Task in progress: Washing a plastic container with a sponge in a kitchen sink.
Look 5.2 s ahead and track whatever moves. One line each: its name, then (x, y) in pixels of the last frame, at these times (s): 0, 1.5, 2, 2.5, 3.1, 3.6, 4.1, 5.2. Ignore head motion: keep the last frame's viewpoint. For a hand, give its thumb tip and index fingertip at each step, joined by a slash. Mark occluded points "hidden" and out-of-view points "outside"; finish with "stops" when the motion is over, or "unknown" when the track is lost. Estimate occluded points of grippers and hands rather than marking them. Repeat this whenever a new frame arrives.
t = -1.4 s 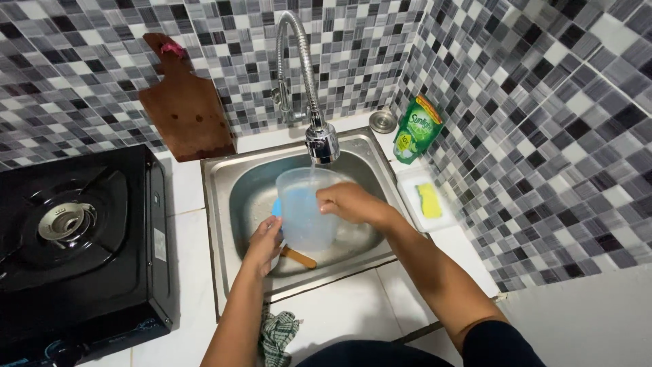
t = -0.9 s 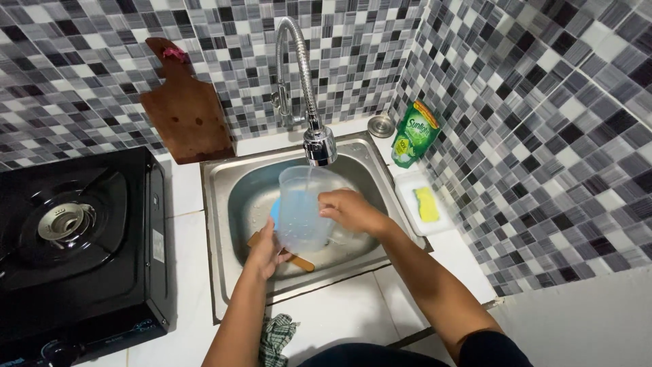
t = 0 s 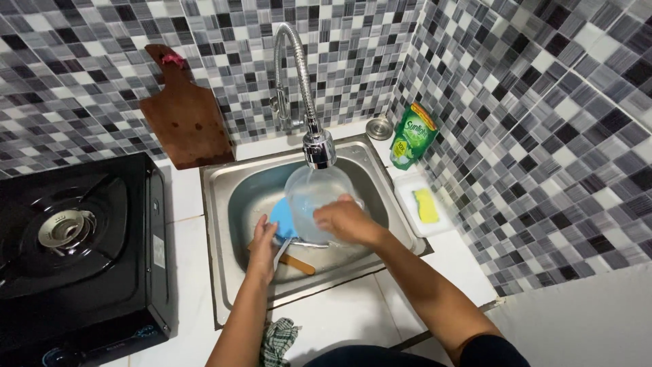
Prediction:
clear plastic container: (319, 204) (332, 202) (319, 210) (302, 207) (322, 230) (315, 228) (294, 226) (279, 206)
left hand: (275, 224)/(264, 214) (296, 180)/(296, 200) (292, 187)/(298, 205) (262, 214)/(276, 222) (304, 195)/(298, 205) (316, 197)/(308, 205) (264, 195)/(267, 209) (234, 215)/(249, 220)
right hand: (319, 226)/(321, 222) (299, 189)/(300, 183) (326, 203)/(327, 187) (300, 210)/(308, 182) (309, 192)/(304, 190) (322, 153)/(320, 153) (302, 121)/(303, 120) (331, 224)/(333, 221)

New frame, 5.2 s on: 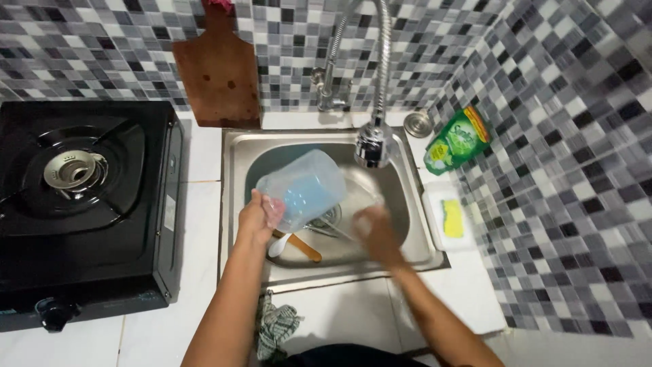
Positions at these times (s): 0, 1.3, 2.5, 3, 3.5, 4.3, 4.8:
clear plastic container: (302, 191) (322, 204) (338, 210) (343, 239) (323, 219) (322, 213) (314, 209)
green checkered cloth: (275, 326) (308, 221) hidden (314, 201) (329, 217) (350, 239) (348, 230)
left hand: (253, 191)/(267, 199) (290, 219)/(307, 208) (292, 218)/(304, 216) (322, 233)/(328, 235) (307, 229)/(316, 227) (280, 224)/(294, 217) (286, 229)/(288, 225)
right hand: (353, 223)/(356, 220) (306, 248)/(304, 220) (367, 186)/(360, 169) (308, 221)/(305, 197) (323, 242)/(328, 213) (372, 230)/(362, 227) (366, 217)/(349, 215)

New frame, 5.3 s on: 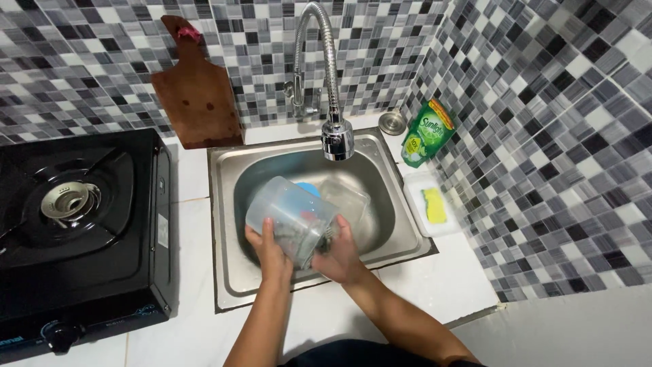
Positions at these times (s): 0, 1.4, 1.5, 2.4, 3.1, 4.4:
clear plastic container: (291, 219) (325, 217) (327, 221) (331, 225) (341, 220) (342, 225)
green checkered cloth: (314, 238) (311, 229) (312, 229) (323, 224) (313, 221) (322, 225)
left hand: (268, 220)/(253, 215) (301, 222)/(285, 205) (301, 227)/(286, 205) (312, 227)/(285, 208) (306, 231)/(283, 213) (315, 232)/(286, 212)
right hand: (329, 217)/(308, 209) (329, 222)/(313, 213) (326, 213)/(306, 206) (332, 217)/(309, 205) (312, 235)/(305, 214) (314, 245)/(311, 221)

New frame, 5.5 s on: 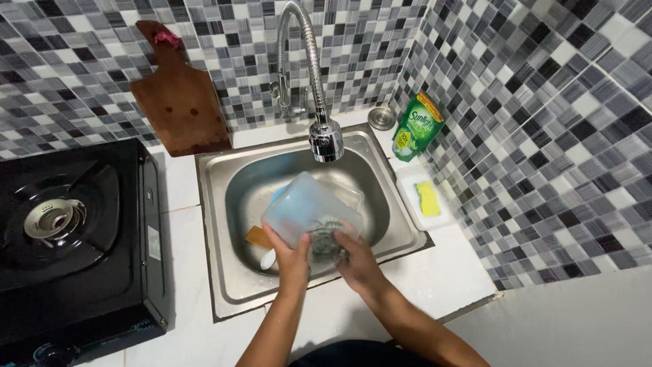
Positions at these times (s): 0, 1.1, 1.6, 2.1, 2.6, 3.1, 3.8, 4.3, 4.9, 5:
clear plastic container: (311, 218) (307, 217) (307, 217) (319, 226) (338, 245) (333, 239) (324, 229) (314, 225) (301, 218) (303, 215)
green checkered cloth: (328, 240) (350, 198) (349, 199) (328, 214) (334, 234) (342, 216) (336, 235) (319, 214) (330, 217) (342, 214)
left hand: (308, 234)/(265, 218) (283, 229)/(287, 225) (282, 224)/(288, 219) (300, 229)/(311, 229) (316, 251)/(322, 252) (312, 253)/(314, 252) (326, 258)/(328, 256) (316, 247)/(318, 247) (300, 239)/(307, 230) (298, 239)/(305, 229)
right hand: (338, 232)/(327, 221) (349, 217)/(352, 193) (352, 220)/(351, 202) (322, 237)/(312, 216) (304, 236)/(317, 226) (314, 209)/(324, 210) (308, 225)/(324, 224) (313, 222)/(309, 198) (322, 224)/(322, 202) (337, 204)/(337, 188)

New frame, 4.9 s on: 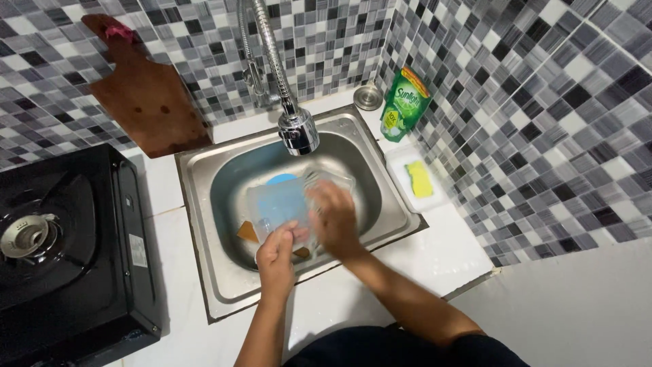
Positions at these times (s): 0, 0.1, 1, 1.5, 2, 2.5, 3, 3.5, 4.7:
clear plastic container: (288, 212) (290, 209) (299, 216) (319, 231) (326, 238) (298, 217) (308, 213) (295, 233) (226, 325)
green checkered cloth: (318, 209) (331, 204) (312, 201) (330, 228) (338, 216) (306, 207) (351, 222) (362, 253) (369, 290)
left hand: (289, 233)/(296, 224) (287, 234)/(295, 223) (296, 231)/(305, 225) (309, 252)/(316, 246) (311, 263)/(312, 255) (305, 243)/(309, 238) (301, 247)/(307, 237) (313, 267)/(312, 258) (250, 365)/(244, 359)
right hand: (310, 217)/(308, 194) (325, 195)/(324, 178) (309, 215)/(307, 189) (294, 215)/(300, 212) (299, 202)/(319, 202) (301, 202)/(291, 186) (357, 192)/(340, 182) (364, 230)/(351, 227) (380, 268)/(360, 272)

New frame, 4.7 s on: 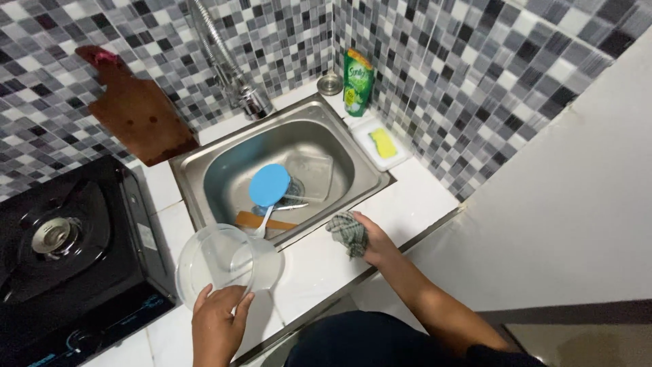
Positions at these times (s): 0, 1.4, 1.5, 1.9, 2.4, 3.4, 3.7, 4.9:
clear plastic container: (226, 267) (205, 273) stops
green checkered cloth: (347, 232) (284, 197) (283, 196) (284, 197) (285, 200) (280, 181) (281, 178) hidden
left hand: (250, 296)/(245, 293) (214, 299)/(210, 276) (213, 300)/(211, 274) (209, 296)/(206, 274) (209, 294)/(206, 274) stops
right hand: (354, 212)/(337, 219) (283, 166)/(283, 187) (283, 165)/(282, 185) (281, 170)/(278, 184) (278, 173)/(282, 179) (264, 179)/(269, 182) (269, 171)/(269, 182) (272, 185)/(277, 191)

